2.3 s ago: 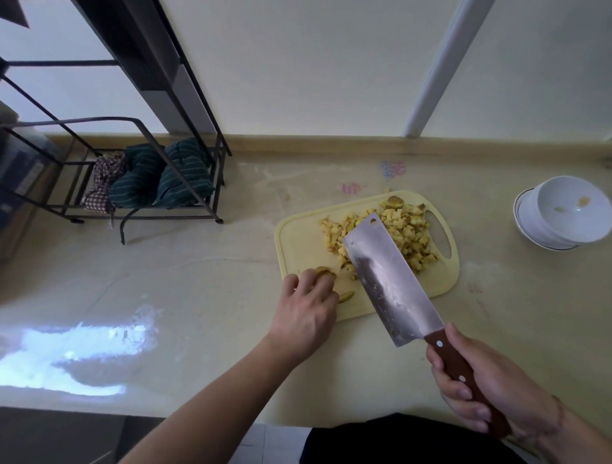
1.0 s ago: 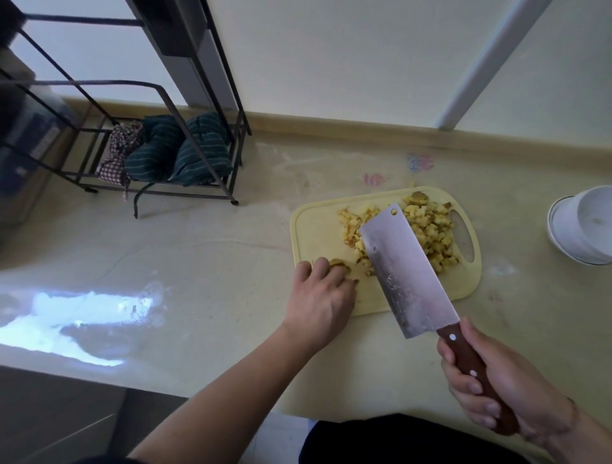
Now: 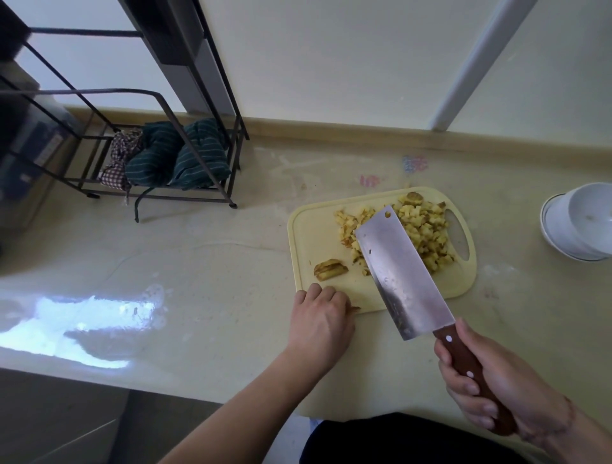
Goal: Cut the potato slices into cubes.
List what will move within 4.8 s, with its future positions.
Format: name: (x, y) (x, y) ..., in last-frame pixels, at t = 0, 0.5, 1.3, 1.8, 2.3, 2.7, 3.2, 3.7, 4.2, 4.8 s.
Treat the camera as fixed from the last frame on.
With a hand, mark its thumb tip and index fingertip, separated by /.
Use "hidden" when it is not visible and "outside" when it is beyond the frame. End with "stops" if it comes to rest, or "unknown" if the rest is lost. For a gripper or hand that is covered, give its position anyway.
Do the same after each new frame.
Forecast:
cleaver with wooden handle: (421, 295) (424, 296) (410, 299) (366, 284) (362, 283) (361, 284) (359, 284) (353, 274) (351, 286) (344, 277)
left hand: (347, 315)/(341, 317) (337, 279)/(336, 275) (336, 283)/(329, 259) (330, 282)/(325, 266) (329, 284)/(329, 262) (327, 279)/(332, 271) (327, 276)/(333, 272) (325, 279)/(324, 275) (323, 279)/(326, 275) (320, 280)/(320, 278)
right hand: (457, 319)/(446, 362) (456, 319)/(446, 361) (443, 327)/(439, 367) (396, 315)/(400, 349) (390, 312)/(394, 347) (391, 319)/(388, 346) (387, 310)/(388, 346) (380, 305)/(386, 342) (380, 316)/(383, 350) (370, 310)/(378, 344)

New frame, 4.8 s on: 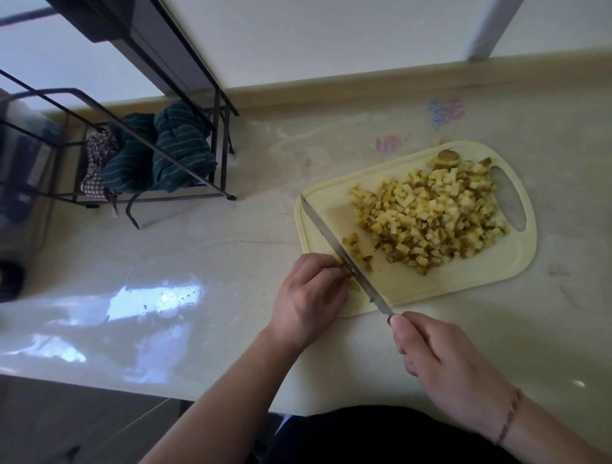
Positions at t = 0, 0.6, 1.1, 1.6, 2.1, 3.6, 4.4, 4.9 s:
cleaver with wooden handle: (361, 277) (342, 264) (337, 258) (347, 272) (350, 258) (375, 245) (377, 287) (379, 304)
bunch of potato strips: (344, 269) (343, 269) (341, 268) (342, 269) (332, 266) hidden hidden hidden
left hand: (337, 273)/(337, 271) (336, 272)/(339, 269) (338, 269)/(334, 266) (339, 267)/(335, 264) (331, 279)/(327, 277) (328, 270)/(329, 267) (384, 294)/(371, 294) (377, 234)/(368, 231)
right hand: (396, 321)/(410, 353) (377, 308)/(390, 337) (362, 288)/(379, 325) (373, 309)/(388, 344) (379, 295)/(393, 328) (404, 274)/(410, 311) (410, 328)/(428, 299) (401, 336)/(424, 300)

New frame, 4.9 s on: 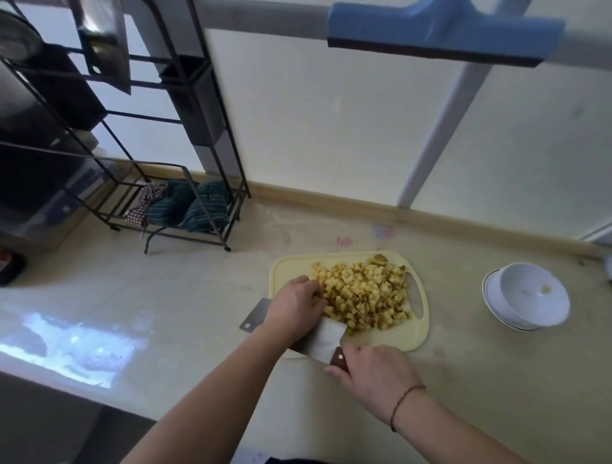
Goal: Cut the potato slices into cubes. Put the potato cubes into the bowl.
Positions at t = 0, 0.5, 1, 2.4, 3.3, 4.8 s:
cleaver with wooden handle: (314, 340) (449, 314) (453, 306) (416, 305) (431, 308) (426, 324)
scoop of potato cubes: (385, 296) (385, 296) (385, 296) (388, 298) (399, 299) (413, 295)
left hand: (323, 295)/(318, 293) (357, 314)/(350, 292) (388, 287)/(370, 262) (403, 296)/(382, 269) (432, 316)/(410, 274) (452, 285)/(432, 260)
right hand: (323, 362)/(345, 345) (460, 354)/(454, 367) (458, 336)/(455, 354) (423, 336)/(431, 354) (436, 337)/(444, 360) (428, 350)/(433, 346)

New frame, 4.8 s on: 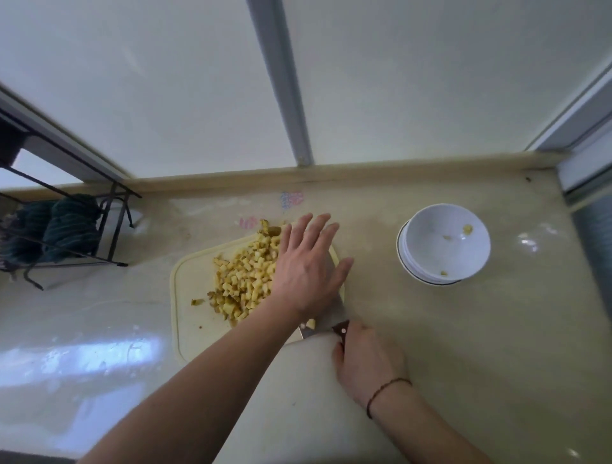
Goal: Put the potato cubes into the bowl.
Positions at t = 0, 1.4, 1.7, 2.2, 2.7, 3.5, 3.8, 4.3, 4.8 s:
scoop of potato cubes: (304, 277) (300, 275) (300, 275) (300, 275) (300, 275) (300, 275) (300, 275) (296, 295) (290, 293)
white bowl with yellow specks: (447, 243) (512, 285) (512, 318) (510, 330) (510, 330) (467, 299) (477, 303) stops
plain white bowl: (439, 248) (446, 244) (447, 245) (380, 269) (388, 245) (392, 237) stops
white bowl with dark rim line: (432, 252) (432, 252) (432, 252) (432, 252) (485, 217) (495, 221) stops
left hand: (349, 255)/(334, 225) (452, 285)/(423, 196) (451, 282)/(424, 197) (383, 308)/(358, 221) (383, 280)/(373, 205) (316, 244)/(305, 210) (290, 267)/(283, 234) (325, 315)/(316, 259) (335, 301)/(314, 241)
right hand: (336, 332)/(348, 323) (467, 321)/(524, 236) (470, 352)/(520, 278) (425, 303)/(457, 217) (454, 249)/(484, 172) (430, 330)/(459, 260) (378, 355)/(394, 327) (339, 355)/(354, 335) (332, 348)/(329, 337)

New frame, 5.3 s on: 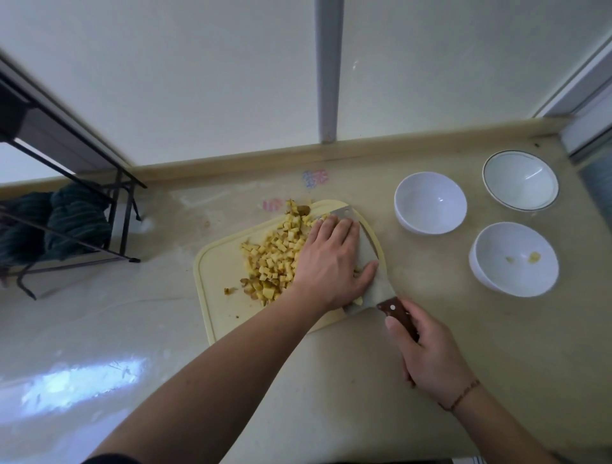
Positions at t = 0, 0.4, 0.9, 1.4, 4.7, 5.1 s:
cleaver with wooden handle: (371, 279) (369, 273) (378, 270) (599, 287) hidden (384, 266)
scoop of potato cubes: (340, 263) (337, 259) (342, 259) (509, 240) (507, 257) (507, 257)
left hand: (376, 259)/(352, 220) (387, 272)/(348, 216) (390, 275)/(349, 215) (590, 299)/(524, 215) unknown
right hand: (389, 318)/(383, 309) (390, 311)/(384, 304) (404, 308)/(397, 304) outside/(608, 330) unknown

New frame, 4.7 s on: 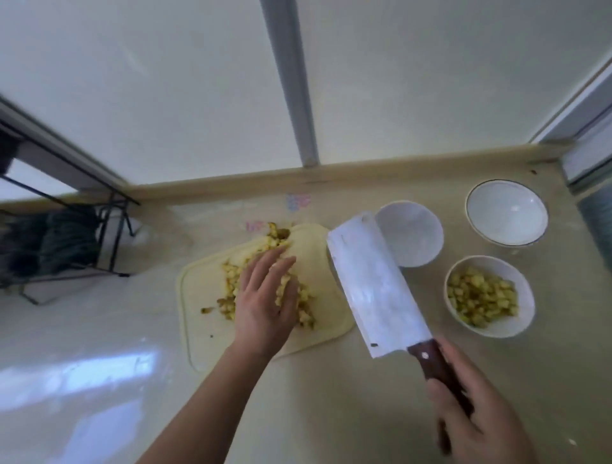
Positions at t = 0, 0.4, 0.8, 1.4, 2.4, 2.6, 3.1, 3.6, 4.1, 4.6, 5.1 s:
cleaver with wooden handle: hidden (350, 299) (329, 305) (320, 320) hidden hidden hidden hidden hidden hidden hidden
scoop of potato cubes: (292, 298) (292, 298) (280, 297) (279, 302) hidden hidden hidden hidden hidden hidden hidden

